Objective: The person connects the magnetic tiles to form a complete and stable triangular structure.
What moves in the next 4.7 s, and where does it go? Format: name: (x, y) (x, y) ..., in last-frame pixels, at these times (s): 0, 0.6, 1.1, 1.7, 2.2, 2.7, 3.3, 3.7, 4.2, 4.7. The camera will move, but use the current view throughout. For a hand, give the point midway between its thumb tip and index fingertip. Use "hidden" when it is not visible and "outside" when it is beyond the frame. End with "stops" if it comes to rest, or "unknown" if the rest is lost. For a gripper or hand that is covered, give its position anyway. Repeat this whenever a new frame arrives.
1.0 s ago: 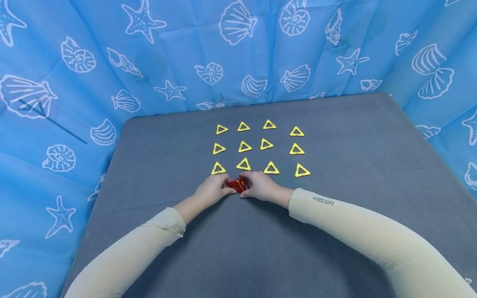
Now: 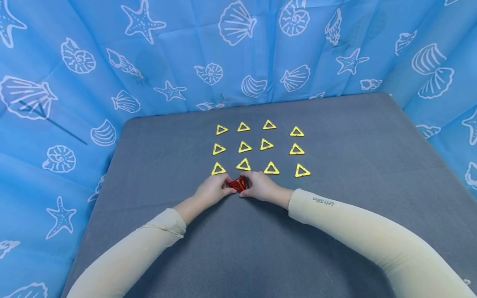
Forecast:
red magnetic tile pyramid: (238, 185) (239, 184) (242, 183) (243, 179) (252, 173) (270, 166) (294, 159) (309, 151) (320, 139) (326, 129)
right hand: (244, 185) (244, 185) (247, 183) (249, 179) (258, 172) (277, 166) (301, 158) (316, 151) (327, 138) (332, 128)

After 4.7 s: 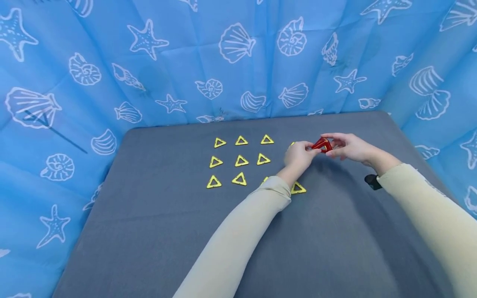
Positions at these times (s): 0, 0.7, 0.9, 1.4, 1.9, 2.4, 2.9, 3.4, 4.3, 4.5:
red magnetic tile pyramid: (323, 145) (322, 136) (320, 135) (318, 134) (317, 137) stops
left hand: (323, 148) (322, 138) (319, 136) (316, 137) (315, 140) (316, 143) (313, 138) (298, 145) (230, 169) (224, 176)
right hand: (328, 145) (327, 136) (324, 134) (323, 133) (324, 137) (325, 138) (327, 138) (333, 142) (328, 155) (325, 159)

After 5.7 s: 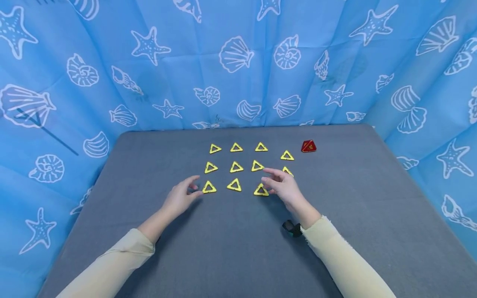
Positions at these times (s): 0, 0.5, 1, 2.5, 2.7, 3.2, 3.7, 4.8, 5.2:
yellow triangular magnetic tile: (209, 188) (209, 188) (209, 188) (210, 186) (210, 186) (209, 188) (212, 188) (216, 190) (221, 190)
left hand: (206, 184) (208, 183) (211, 183) (213, 184) (213, 184) (212, 187) (214, 187) (220, 190) (223, 190)
right hand: (268, 174) (246, 179) (239, 182) (240, 183) (241, 184) (242, 185) (243, 187) stops

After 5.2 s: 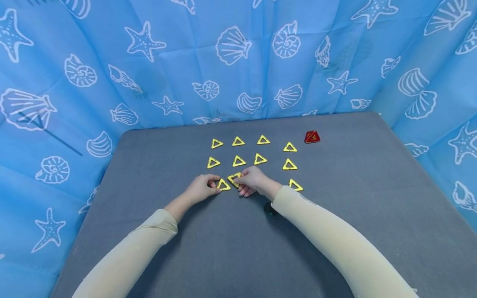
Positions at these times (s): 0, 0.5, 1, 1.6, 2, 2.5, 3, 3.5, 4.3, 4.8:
yellow triangular magnetic tile: (236, 179) (234, 179) (233, 179) (231, 179) (230, 178) (228, 177) stops
right hand: (241, 183) (240, 183) (239, 183) (237, 182) (235, 182) (233, 180) (231, 177) (231, 180) (240, 180) (252, 176)

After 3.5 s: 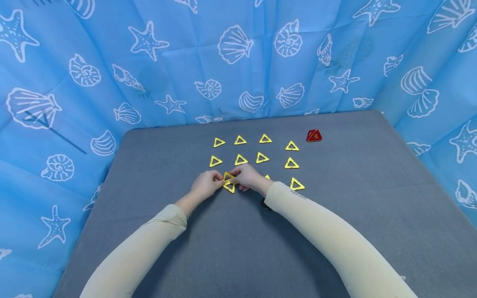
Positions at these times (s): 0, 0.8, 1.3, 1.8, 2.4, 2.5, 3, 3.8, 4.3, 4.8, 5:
yellow triangular magnetic tile: (268, 179) (268, 179) (268, 179) (268, 179) (268, 179) (268, 179) (268, 179) (268, 182) (265, 180) (258, 179) (254, 178)
right hand: (233, 178) (242, 179) (254, 175) (263, 173) (269, 176) (270, 177) (271, 180) (270, 181) (268, 177) (261, 176) (259, 177)

